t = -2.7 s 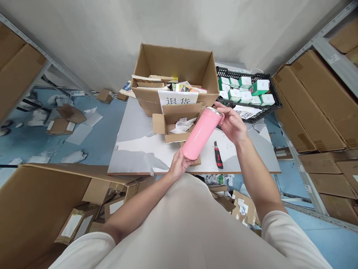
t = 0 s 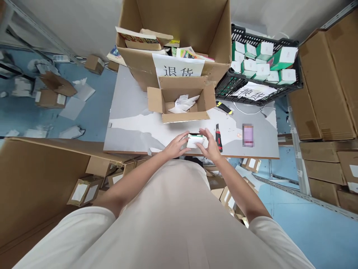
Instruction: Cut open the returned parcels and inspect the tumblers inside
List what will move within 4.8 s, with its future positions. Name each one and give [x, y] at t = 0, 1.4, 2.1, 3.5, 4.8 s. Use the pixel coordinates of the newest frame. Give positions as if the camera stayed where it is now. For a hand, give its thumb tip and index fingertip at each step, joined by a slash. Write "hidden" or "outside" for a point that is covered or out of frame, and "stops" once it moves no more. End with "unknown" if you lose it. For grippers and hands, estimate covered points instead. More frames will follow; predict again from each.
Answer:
green and white tumbler box: [195, 140] [277, 69] [250, 38] [251, 41] [251, 41]
small opened cardboard box: [182, 101] [182, 101] [181, 101] [186, 127] [260, 204]
left hand: [191, 150]/[192, 140] [174, 119]/[178, 115] [173, 119]/[178, 114] [171, 150]/[167, 135] [236, 191]/[249, 183]
right hand: [197, 145]/[197, 131] [288, 74]/[312, 62] [241, 57]/[247, 60] [201, 150]/[204, 139] [292, 229]/[286, 228]

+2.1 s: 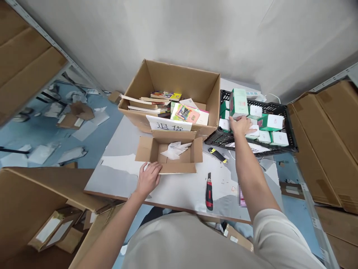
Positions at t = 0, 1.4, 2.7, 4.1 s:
small opened cardboard box: [171, 152] [174, 176] outside outside
left hand: [158, 173]/[164, 167] [150, 207]/[151, 185] outside outside
right hand: [232, 117]/[237, 120] [186, 210]/[191, 194] outside outside

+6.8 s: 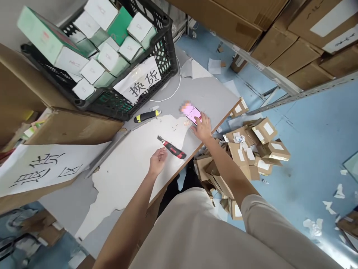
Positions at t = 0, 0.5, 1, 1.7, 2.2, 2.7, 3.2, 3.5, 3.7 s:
large taped parcel with white label: hidden hidden [142, 212] [142, 212] [144, 212] [147, 226] [151, 243] [153, 238] [150, 244]
left hand: [168, 153]/[165, 150] [123, 219]/[121, 208] outside [140, 248]/[144, 245] unknown
right hand: [192, 128]/[195, 119] [139, 185]/[133, 180] outside [137, 235]/[136, 230] [137, 223]/[130, 218] [141, 239]/[138, 232] [162, 244]/[158, 243] [139, 238]/[139, 229] [141, 242]/[139, 235]

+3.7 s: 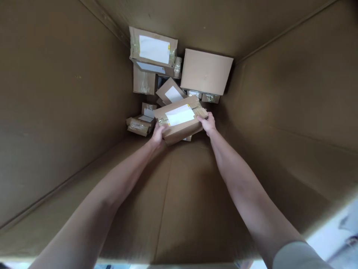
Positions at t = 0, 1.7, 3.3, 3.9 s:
large taped parcel with white label: [181, 120] outside hidden hidden
medium taped parcel with white label: [154, 51] [154, 51] [154, 66] hidden
right hand: [197, 117]/[202, 115] outside [164, 76]/[174, 69] unknown

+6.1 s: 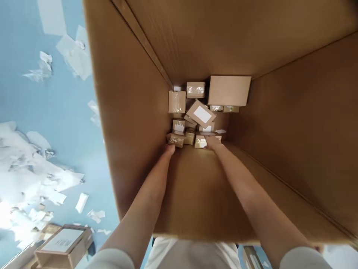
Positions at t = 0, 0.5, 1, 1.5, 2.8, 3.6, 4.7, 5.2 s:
slim taped parcel: [176, 140] [182, 137] [202, 138] outside outside outside outside outside
right hand: [201, 149]/[201, 137] [181, 143]/[179, 131] unknown

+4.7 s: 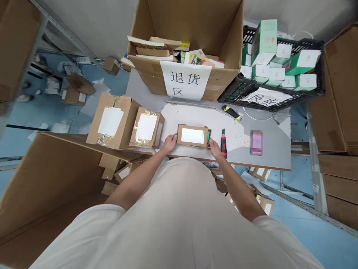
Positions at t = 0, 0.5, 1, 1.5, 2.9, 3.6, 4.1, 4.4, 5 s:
red and black utility knife: [224, 143] [224, 143] [224, 143] [224, 143] [224, 143] [224, 143] [224, 140] [229, 139] [199, 130]
left hand: [176, 136]/[179, 136] [179, 145]/[178, 136] [179, 133]/[179, 139] [175, 140]/[178, 135] [180, 148]/[179, 138] [184, 133]/[181, 135] [184, 135]/[179, 129] [191, 143]/[189, 136] [188, 142]/[190, 136]
right hand: [209, 140]/[206, 138] [203, 150]/[207, 136] unknown

